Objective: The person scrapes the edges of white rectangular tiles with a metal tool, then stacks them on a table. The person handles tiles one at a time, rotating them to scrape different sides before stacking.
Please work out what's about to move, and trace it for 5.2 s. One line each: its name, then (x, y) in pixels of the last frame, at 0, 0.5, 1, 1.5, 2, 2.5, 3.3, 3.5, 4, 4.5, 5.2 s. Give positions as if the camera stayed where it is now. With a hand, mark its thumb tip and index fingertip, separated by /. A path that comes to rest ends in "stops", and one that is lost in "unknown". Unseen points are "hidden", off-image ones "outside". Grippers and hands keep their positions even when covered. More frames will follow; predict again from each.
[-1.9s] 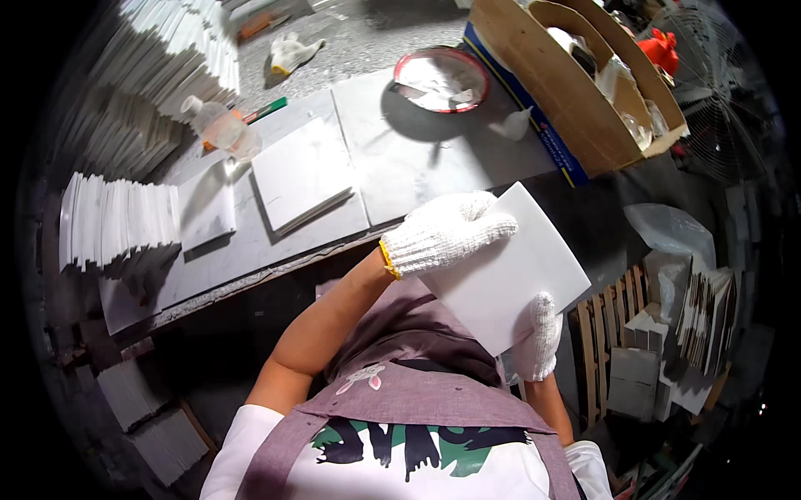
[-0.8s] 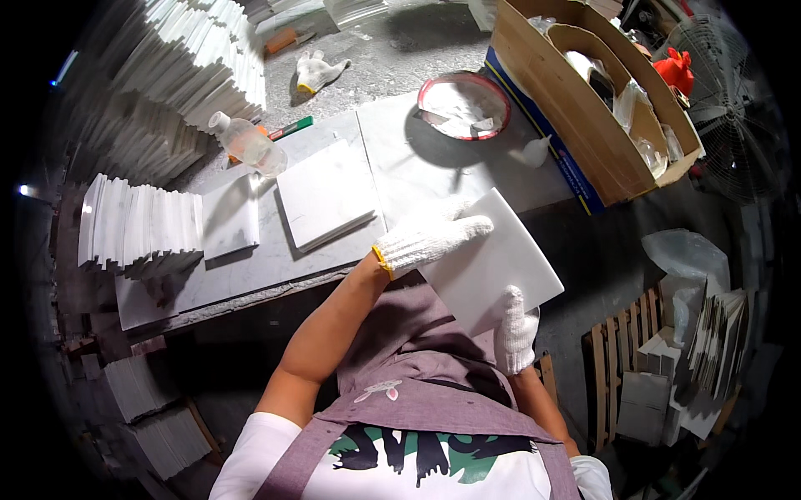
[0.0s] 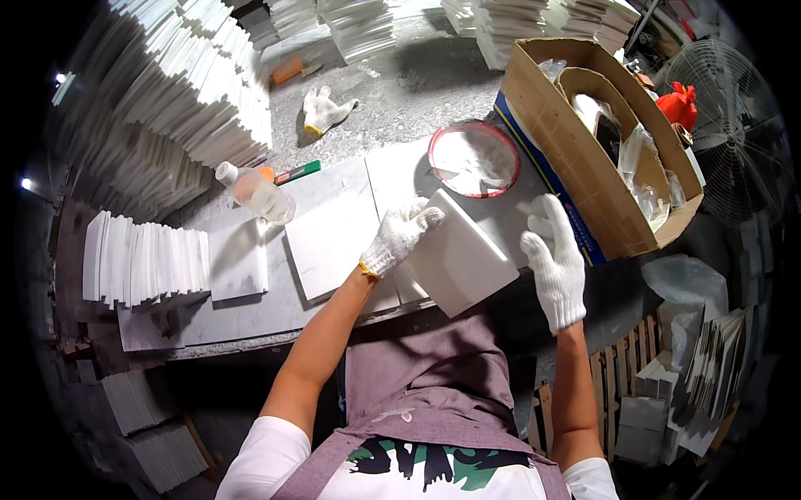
flat metal scraper blade: (471, 182) (471, 182) (474, 184) (472, 186) (475, 186) (461, 196) stops
right hand: (526, 236)/(552, 199) (495, 181)/(494, 172) (502, 188)/(505, 177) (497, 190)/(498, 182) (504, 193)/(500, 186) (496, 205)/(493, 194) (492, 209)/(490, 199) (492, 210)/(490, 199) (489, 210)/(490, 197) stops

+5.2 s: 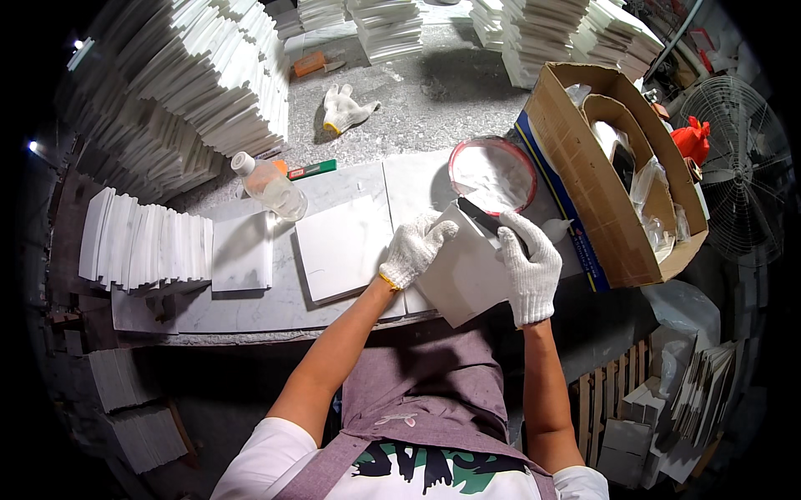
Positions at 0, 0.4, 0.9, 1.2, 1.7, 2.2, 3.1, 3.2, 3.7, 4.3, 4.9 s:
flat metal scraper blade: (479, 215) (487, 215) (505, 214) (500, 209) (496, 206) (490, 205) (483, 219) (483, 219) (489, 217) (484, 221) (482, 220)
left hand: (449, 227)/(447, 222) (450, 226)/(448, 224) (450, 223)/(443, 221) (450, 225)/(441, 230) (455, 227)/(441, 239) stops
right hand: (503, 231)/(508, 216) (512, 229)/(514, 215) (529, 230)/(527, 222) (524, 221)/(523, 212) (518, 213)/(518, 206) (511, 211)/(512, 204) (506, 230)/(508, 219) (506, 231)/(508, 219) (512, 230)/(514, 218) (509, 228)/(506, 219) (505, 227)/(504, 217)

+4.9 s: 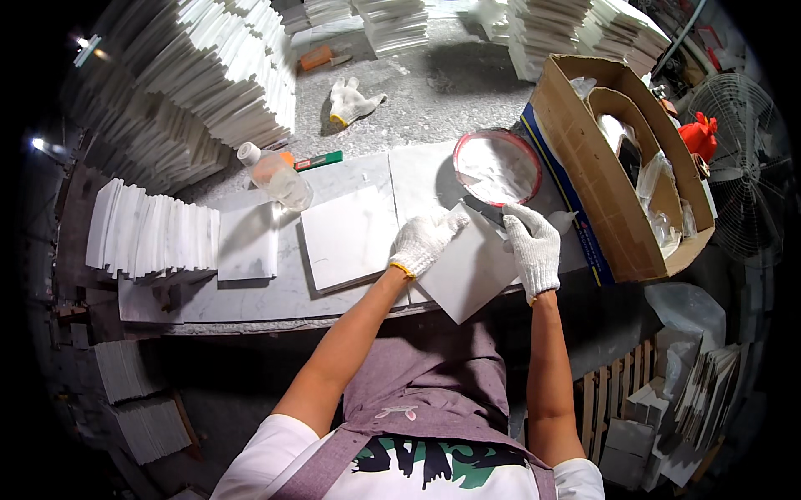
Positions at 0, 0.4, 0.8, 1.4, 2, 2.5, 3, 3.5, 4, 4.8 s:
flat metal scraper blade: (486, 211) (506, 201) (497, 195) stops
right hand: (509, 218)/(509, 209) (528, 215)/(529, 204) (510, 201)/(512, 195) (532, 274)/(546, 254) (526, 283)/(537, 268) (503, 288)/(514, 268) (495, 290)/(492, 277) (495, 287)/(490, 277) (493, 286)/(489, 277) (495, 288)/(488, 288)

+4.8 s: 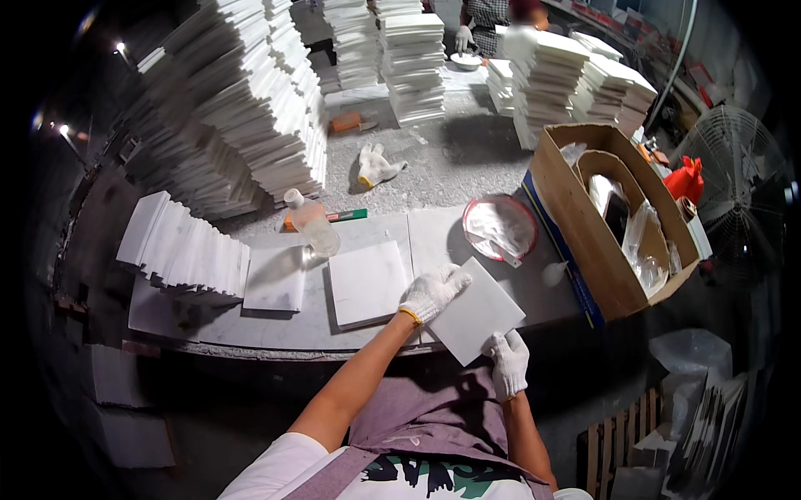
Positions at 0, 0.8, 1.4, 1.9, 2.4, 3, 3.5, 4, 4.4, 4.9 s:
small white squeeze bottle with nozzle: (553, 274) (553, 274) (558, 274) (552, 285) (521, 291) (499, 282) stops
right hand: (497, 333)/(491, 334) (557, 315)/(567, 308) (553, 278)/(567, 271) (554, 294)/(560, 278) (532, 298)/(535, 279) (509, 280)/(510, 267) (509, 276)/(509, 266) stops

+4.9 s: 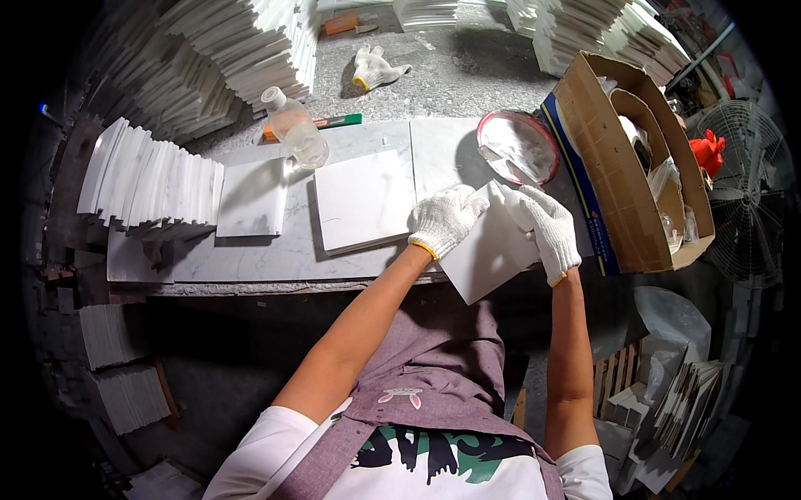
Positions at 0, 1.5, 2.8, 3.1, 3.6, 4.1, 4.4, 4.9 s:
white square marble tile: (484, 244) (483, 245) (478, 246) (469, 227) (462, 202) (449, 189) (378, 216) (366, 217)
small white squeeze bottle with nozzle: (516, 206) (573, 221) stops
left hand: (484, 203)/(471, 197) (483, 206)/(470, 201) (477, 208)/(463, 186) (426, 210)/(391, 180) (442, 217)/(446, 209) (434, 201)/(424, 194) (349, 216)/(352, 209) (347, 216)/(348, 216)
right hand: (524, 200)/(522, 191) (560, 229)/(587, 213) (519, 239)/(507, 242) (515, 238)/(504, 232) (506, 231)/(497, 218) (536, 220)/(556, 201) (525, 199)/(549, 173) (530, 193)/(545, 176)

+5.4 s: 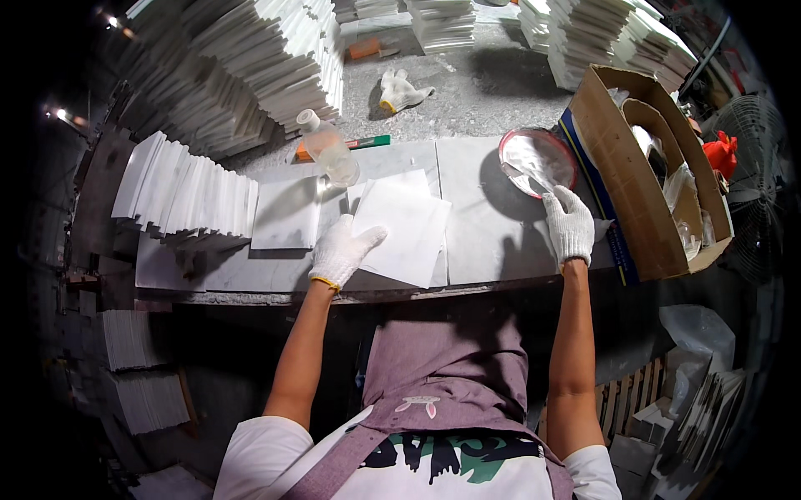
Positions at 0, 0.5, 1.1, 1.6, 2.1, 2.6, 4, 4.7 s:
flat metal scraper blade: (541, 186) (538, 187) (484, 218) (474, 247) (489, 223) (446, 228) (444, 227) (472, 261)
left hand: (381, 233)/(355, 231) (384, 235)/(358, 206) (395, 224)/(374, 202) (457, 275)/(457, 272) (425, 207)/(422, 193) stops
right hand: (550, 199)/(557, 189) (555, 214)/(559, 199) (507, 237)/(498, 227) (492, 269)/(489, 254) (512, 239)/(507, 227) (474, 227)/(463, 218) (471, 231)/(463, 220) (493, 279)/(489, 263)

